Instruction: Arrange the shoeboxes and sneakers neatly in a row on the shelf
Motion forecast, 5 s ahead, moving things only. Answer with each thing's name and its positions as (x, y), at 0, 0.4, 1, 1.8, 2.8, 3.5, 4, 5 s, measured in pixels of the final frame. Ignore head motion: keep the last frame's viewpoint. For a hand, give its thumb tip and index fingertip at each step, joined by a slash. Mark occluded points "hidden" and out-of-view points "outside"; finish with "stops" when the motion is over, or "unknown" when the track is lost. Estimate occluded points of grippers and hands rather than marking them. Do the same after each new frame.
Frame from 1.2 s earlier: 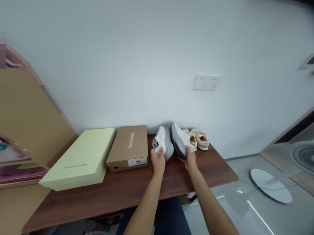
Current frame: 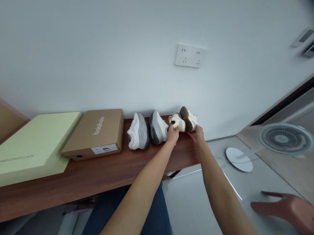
pale yellow shoebox: (37, 146) (37, 146) (37, 146) (37, 146) (37, 146) (37, 146) (22, 151) (23, 154)
brown cardboard shoebox: (96, 134) (96, 134) (96, 134) (77, 136) (97, 134) (94, 137) stops
cream sneaker with brown sole: (189, 120) (187, 122) (184, 125) stops
left hand: (178, 126)/(177, 125) (188, 148)/(180, 137) (58, 209)/(57, 192) (63, 161)/(43, 149) (81, 155)/(77, 149) outside unknown

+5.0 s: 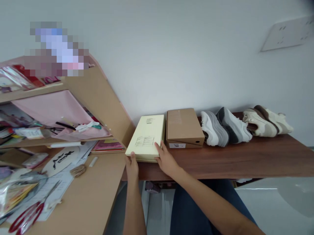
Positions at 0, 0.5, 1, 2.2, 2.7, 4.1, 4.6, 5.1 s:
pale yellow shoebox: (147, 137) (146, 136) (145, 136) (145, 136) (145, 136) (147, 134) (145, 134) (139, 135)
right hand: (157, 158)/(155, 143) (169, 142)/(170, 133) (172, 143)/(173, 133) (177, 197)/(173, 193) (159, 140)/(159, 126) (154, 141)/(163, 132) (154, 140)/(158, 133) unknown

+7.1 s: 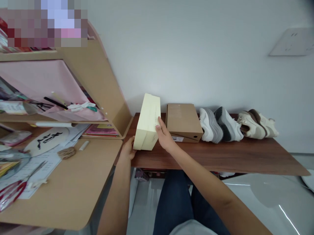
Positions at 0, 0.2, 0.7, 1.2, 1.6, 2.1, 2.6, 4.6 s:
pale yellow shoebox: (148, 122) (145, 121) (141, 123) (142, 123) (144, 123) stops
left hand: (136, 135)/(138, 135) (127, 132)/(132, 131) (118, 126)/(122, 124) (124, 129)/(125, 126) (127, 132)/(127, 129) (135, 124)/(127, 117) (171, 122)/(166, 114) (177, 118)/(172, 110)
right hand: (157, 124)/(158, 117) (158, 124)/(156, 117) (151, 135)/(156, 124) (153, 141)/(154, 129) (155, 142)/(155, 131) (170, 136)/(170, 123) (195, 124)/(195, 116) (193, 117)/(188, 112)

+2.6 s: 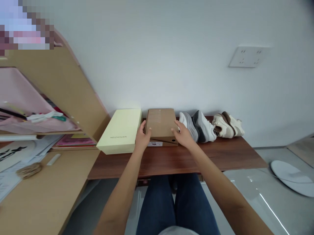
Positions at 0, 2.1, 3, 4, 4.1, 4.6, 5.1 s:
left hand: (150, 129)/(145, 121) (153, 125)/(149, 117) (152, 138)/(155, 137) (143, 132)/(141, 128) stops
right hand: (172, 129)/(172, 121) (168, 122)/(165, 118) (181, 123)/(178, 115) unknown

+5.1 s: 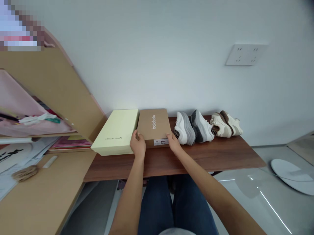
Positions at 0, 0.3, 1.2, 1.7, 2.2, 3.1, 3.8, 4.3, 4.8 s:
white sneaker with gray sole: (184, 129) (184, 129) (184, 129) (184, 128) (184, 125) (179, 125) stops
white sneaker with gray sole: (202, 127) (202, 127) (202, 127) (202, 126) (203, 123) (194, 125) stops
left hand: (139, 135)/(137, 130) (140, 133)/(136, 127) (186, 139)/(182, 130) (185, 141)/(181, 135) (186, 136)/(185, 130) (186, 137)/(186, 133) (187, 134)/(186, 130) (212, 132)/(211, 129) (221, 137)/(218, 130)
right hand: (167, 134)/(166, 129) (169, 132)/(171, 128) (211, 130)/(209, 126) (207, 135)/(205, 133) (207, 131)/(206, 127) (198, 135)/(196, 131) (196, 134)/(195, 130) (227, 129)/(225, 123) (242, 134)/(242, 129)

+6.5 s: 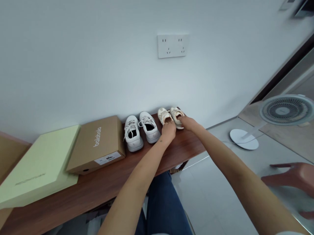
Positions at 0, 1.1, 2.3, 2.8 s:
left hand: (171, 131)/(172, 125) (170, 127)/(171, 122) (141, 218)/(147, 220) (7, 226)/(8, 215)
right hand: (182, 126)/(178, 122) (180, 123)/(176, 120) (161, 209)/(154, 209) (56, 212)/(53, 198)

